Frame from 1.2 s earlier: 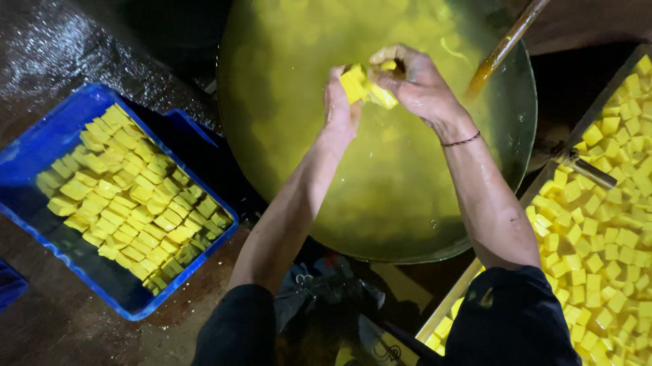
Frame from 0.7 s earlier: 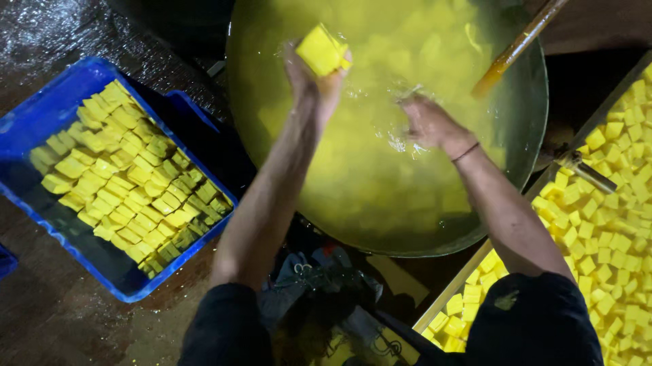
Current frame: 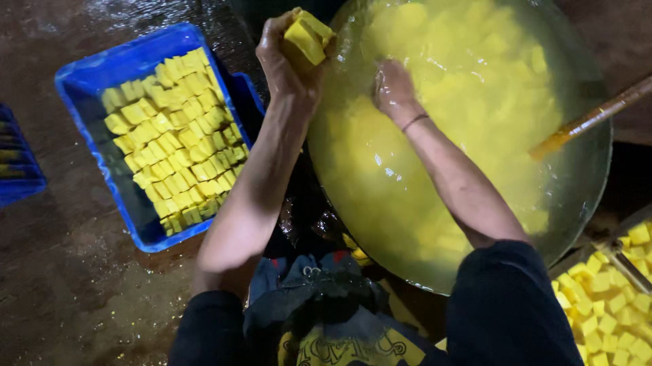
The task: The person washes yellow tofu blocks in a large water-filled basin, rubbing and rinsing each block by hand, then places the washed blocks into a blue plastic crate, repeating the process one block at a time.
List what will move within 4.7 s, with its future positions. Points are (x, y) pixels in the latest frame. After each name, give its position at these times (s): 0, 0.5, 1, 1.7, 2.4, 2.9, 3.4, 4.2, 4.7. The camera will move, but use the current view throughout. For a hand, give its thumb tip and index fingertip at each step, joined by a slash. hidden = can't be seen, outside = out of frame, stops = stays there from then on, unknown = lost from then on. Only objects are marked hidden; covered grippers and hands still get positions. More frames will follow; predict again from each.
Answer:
stack of yellow tofu blocks: (307, 39) (271, 65) (257, 75) (163, 109) hidden hidden hidden hidden hidden
handful of yellow tofu blocks: hidden hidden hidden hidden hidden hidden hidden (365, 80) (173, 163)
handful of yellow tofu blocks: hidden hidden hidden hidden hidden hidden hidden (421, 100) (206, 154)
left hand: (285, 22)/(294, 14) (249, 44)/(265, 41) (232, 54)/(248, 50) (142, 84)/(173, 77) (139, 105)/(103, 87) (366, 140)/(376, 112) (354, 145)/(359, 119) (379, 66)/(372, 49) (180, 161)/(193, 161)
right hand: (380, 71)/(385, 54) (357, 85)/(374, 57) (336, 61)/(336, 61) (138, 116)/(133, 85) (79, 80)/(104, 55) (429, 111)/(451, 90) (397, 89)/(396, 70) (427, 79)/(411, 66) (190, 165)/(210, 145)

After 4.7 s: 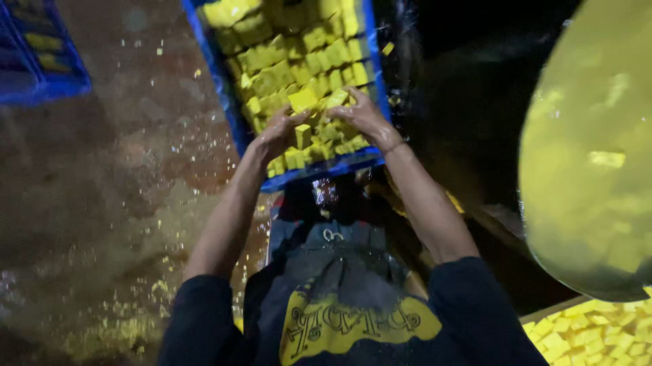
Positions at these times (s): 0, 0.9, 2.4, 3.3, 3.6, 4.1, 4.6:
left hand: (315, 104)/(319, 104) (495, 136)/(522, 122) (335, 87)/(331, 80) (433, 140)/(443, 117) (493, 161)/(518, 147) (488, 151)/(496, 140) (509, 117)/(501, 119)
right hand: (325, 111)/(336, 88) (509, 158)/(549, 130) (353, 101)/(357, 89) (558, 181)/(586, 162) (543, 175)/(549, 174) (523, 152)/(530, 134) (538, 140)/(544, 120)

